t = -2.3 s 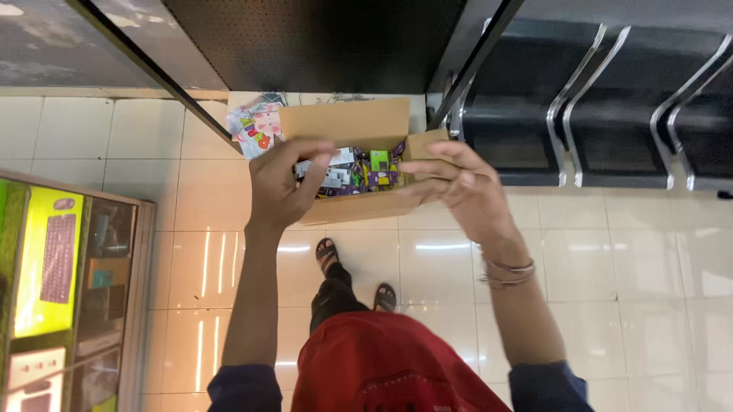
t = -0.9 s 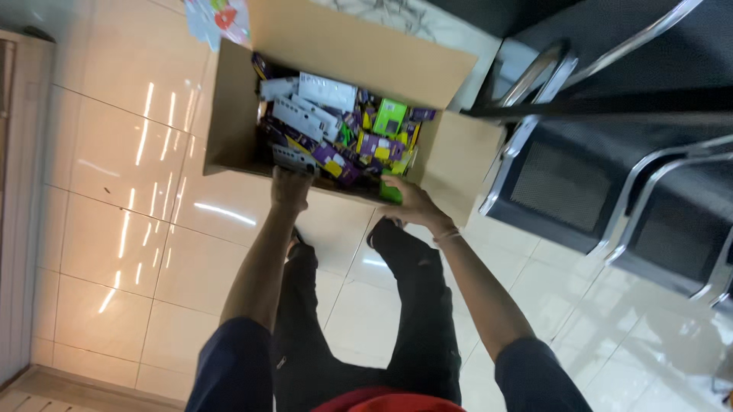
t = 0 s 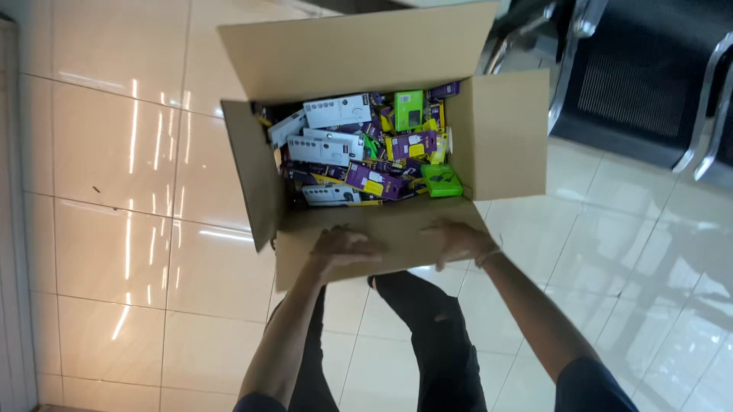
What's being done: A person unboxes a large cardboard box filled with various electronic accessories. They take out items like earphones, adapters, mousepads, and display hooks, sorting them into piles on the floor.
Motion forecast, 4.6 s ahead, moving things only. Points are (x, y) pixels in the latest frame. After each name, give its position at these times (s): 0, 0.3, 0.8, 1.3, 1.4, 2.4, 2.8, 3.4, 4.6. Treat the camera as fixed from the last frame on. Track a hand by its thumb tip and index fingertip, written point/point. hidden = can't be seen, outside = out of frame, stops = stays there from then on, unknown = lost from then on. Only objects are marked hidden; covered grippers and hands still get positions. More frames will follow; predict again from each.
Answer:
large cardboard box: (366, 149) (366, 147) (356, 159) (364, 155) stops
stack of cartoon rabbit mousepads: (181, 71) (181, 71) (181, 71) (181, 71) (181, 71) (181, 71) (181, 71) (181, 71) outside
white earphone box with white earbuds picture: (320, 150) (320, 150) (320, 150) (333, 150) (314, 127) (361, 163) (366, 158) (313, 151) hidden
white earphone box with white earbuds picture: (338, 110) (338, 110) (338, 110) (338, 110) (338, 110) (328, 147) (343, 150) (302, 150) hidden
white earphone box with black earbuds picture: (338, 138) (338, 138) (338, 138) (345, 151) (333, 129) (350, 154) (356, 150) (306, 150) hidden
left hand: (379, 259)/(366, 245) (363, 222)/(330, 201) (313, 168)/(319, 135) (314, 165)/(317, 145) (321, 159)/(324, 142) (323, 154)/(331, 129) (318, 149)/(330, 133) (308, 141)/(317, 132) outside
right hand: (436, 276)/(420, 236) (385, 201)/(397, 186) (378, 210)/(392, 192) (381, 186)/(387, 177) (347, 166)/(362, 157) (366, 165)/(359, 157) (369, 160)/(365, 154) (344, 166)/(349, 138) outside

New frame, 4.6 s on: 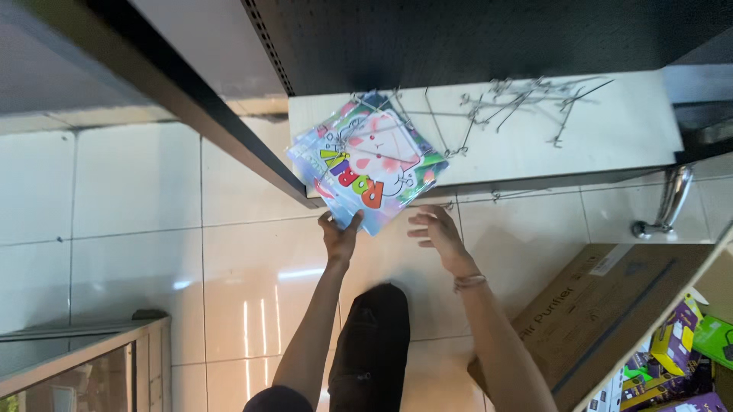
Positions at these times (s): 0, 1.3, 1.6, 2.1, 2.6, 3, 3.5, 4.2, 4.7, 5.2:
stack of cartoon rabbit mousepads: (366, 164) (432, 204) (397, 261) (396, 289) (387, 293) (385, 291) (374, 251) stops
metal display hook: hidden hidden hidden hidden (425, 198) (425, 198) (425, 198) (425, 198) (425, 198) (435, 215)
left hand: (365, 214)/(335, 217) (370, 199)/(364, 192) (347, 267)/(337, 245) (365, 337)/(367, 321) (361, 343)/(357, 320) (355, 319)/(344, 294) (383, 315)/(378, 319) (426, 311)/(433, 304) (458, 268)/(462, 267) (439, 215)/(449, 210)
right hand: (419, 218)/(421, 213) (461, 255)/(472, 248) (492, 325)/(487, 324) (444, 362)/(442, 344) (430, 376)/(423, 350) (416, 381)/(411, 354) (431, 351)/(419, 349) (466, 307)/(466, 299) (537, 299)/(538, 294) (507, 224)/(512, 224)

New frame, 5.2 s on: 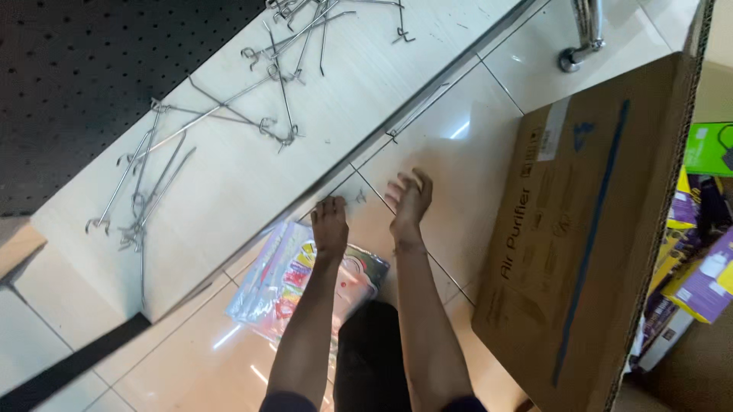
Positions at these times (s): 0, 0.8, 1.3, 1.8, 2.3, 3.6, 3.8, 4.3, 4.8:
white earphone box with white earbuds picture: hidden hidden hidden hidden hidden (569, 289) (578, 312) outside outside
white earphone box with white earbuds picture: hidden hidden hidden hidden hidden (635, 316) (642, 329) outside outside
white earphone box with black earbuds picture: hidden hidden hidden hidden hidden (645, 303) (655, 316) outside outside
metal display hook: (341, 204) (304, 186) (253, 113) (268, 142) (268, 142) hidden hidden hidden hidden
metal display hook: (417, 112) (365, 134) (279, 89) hidden hidden hidden hidden hidden hidden
left hand: (338, 211)/(343, 199) (286, 172)/(283, 164) (254, 142)/(253, 120) (277, 223)/(295, 250) outside (591, 320)/(547, 302) (614, 324)/(569, 306) outside outside
right hand: (410, 181)/(418, 171) (356, 176)/(350, 170) (277, 149)/(275, 98) (401, 232)/(379, 234) outside (644, 347)/(624, 300) (661, 372)/(624, 310) outside outside

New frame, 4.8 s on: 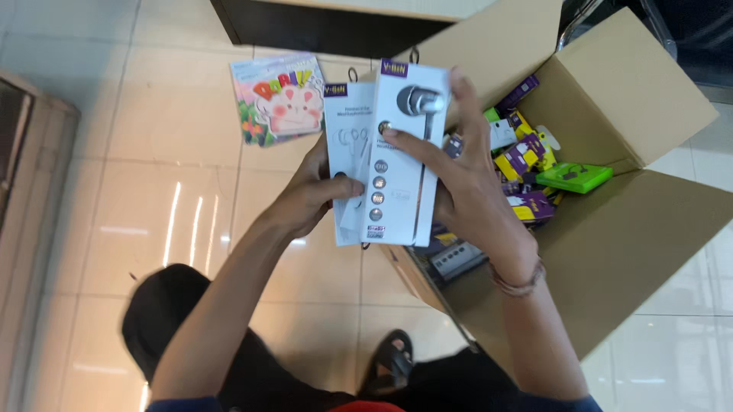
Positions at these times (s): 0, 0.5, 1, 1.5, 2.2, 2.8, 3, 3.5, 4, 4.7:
white earphone box with white earbuds picture: (346, 166) (251, 145) (216, 186) (218, 185) (233, 194) (230, 190) (238, 199) (216, 251) (210, 199) (249, 234)
white earphone box with white earbuds picture: (364, 154) (276, 157) (233, 186) (247, 171) (265, 187) (281, 186) (254, 168) (249, 220) (264, 192) (266, 232)
white earphone box with black earbuds picture: (407, 154) (362, 187) (324, 189) (353, 182) (372, 180) (378, 171) (335, 181) (352, 186) (365, 202) (321, 227)
left hand: (364, 194)/(367, 139) (262, 200)/(265, 147) (233, 214)/(228, 180) (181, 162)/(238, 170) (230, 194)/(236, 179) (230, 206)/(192, 159) (231, 190)/(242, 174) (255, 217)/(263, 218) (201, 179)/(219, 187) (257, 252)/(240, 222)
right hand: (406, 177)/(392, 141) (286, 194)/(314, 153) (232, 226)/(260, 164) (252, 220)/(249, 173) (297, 230)/(254, 188) (304, 218)/(284, 185) (260, 226)/(287, 171) (263, 217)/(276, 179) (306, 201)/(305, 196) (281, 242)/(312, 221)

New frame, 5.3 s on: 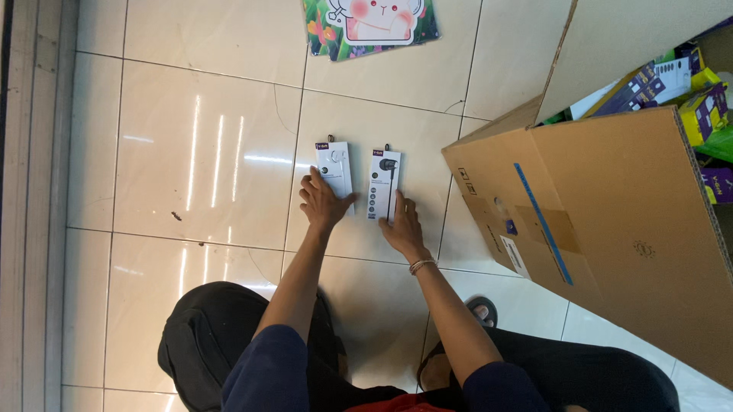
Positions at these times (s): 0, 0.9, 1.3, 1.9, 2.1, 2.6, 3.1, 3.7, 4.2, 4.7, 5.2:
white earphone box with white earbuds picture: (334, 174) (356, 194) (323, 147) (336, 124) (331, 112) (327, 98) (334, 122) (312, 177) (360, 155) (404, 121) (406, 119)
white earphone box with white earbuds picture: hidden hidden (343, 144) hidden hidden hidden hidden hidden hidden (427, 111) hidden
white earphone box with black earbuds picture: (384, 184) (386, 206) (367, 133) (367, 133) (367, 133) (371, 129) (372, 124) (359, 160) (391, 155) (425, 126) (424, 129)
left hand: (359, 201)/(311, 170) (374, 229)/(344, 200) (355, 189)/(313, 144) (361, 177)/(339, 125) (349, 163)/(332, 110) (365, 164)/(359, 116) (331, 176)/(336, 117) (324, 229)/(308, 178) (360, 204)/(358, 154) (405, 165)/(407, 115) (599, 120)/(532, 120)
right hand: (379, 221)/(396, 189) (376, 249)/(410, 226) (384, 204)/(399, 176) (404, 207)/(416, 185) (396, 206)/(407, 184) (399, 211)/(410, 192) (360, 184)/(359, 151) (343, 201)/(356, 195) (385, 208)/(383, 174) (425, 170)/(431, 137) (495, 188)/(500, 169)

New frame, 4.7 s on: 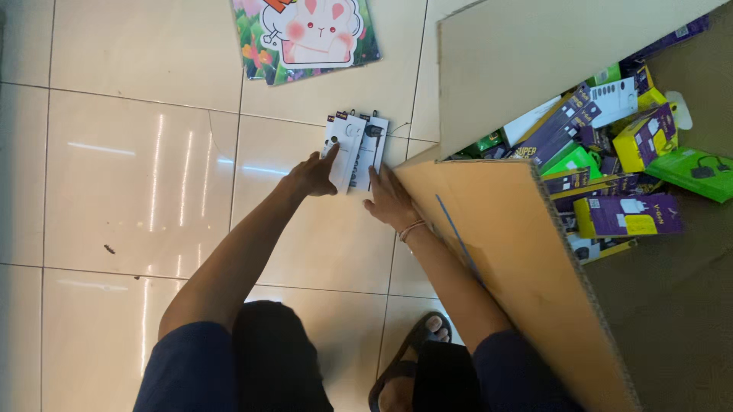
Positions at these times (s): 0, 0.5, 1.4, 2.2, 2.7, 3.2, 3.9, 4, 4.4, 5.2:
large cardboard box: (584, 195) (584, 195) (561, 180) (633, 158) (588, 214) outside outside outside outside (731, 244)
white earphone box with white earbuds picture: (360, 143) hidden hidden hidden hidden (400, 152) stops
purple and yellow adapter box: (628, 215) (628, 215) (628, 215) (628, 215) (628, 215) (628, 215) (628, 215) (628, 215) (628, 215) (675, 242)
left hand: (340, 199)/(342, 146) (486, 177)/(439, 166) (521, 215)/(452, 181) (598, 89)/(546, 67) (490, 153)/(493, 154) outside (682, 181)/(704, 76) (662, 182)/(648, 94) (648, 175)/(658, 94) (667, 214)/(677, 204)
right hand: (362, 204)/(368, 168) (412, 233)/(426, 209) (668, 299)/(681, 307) outside outside/(660, 359) outside/(731, 313) (660, 303)/(702, 283) (662, 307)/(691, 285) (722, 262)/(688, 261) (695, 226)/(729, 218)

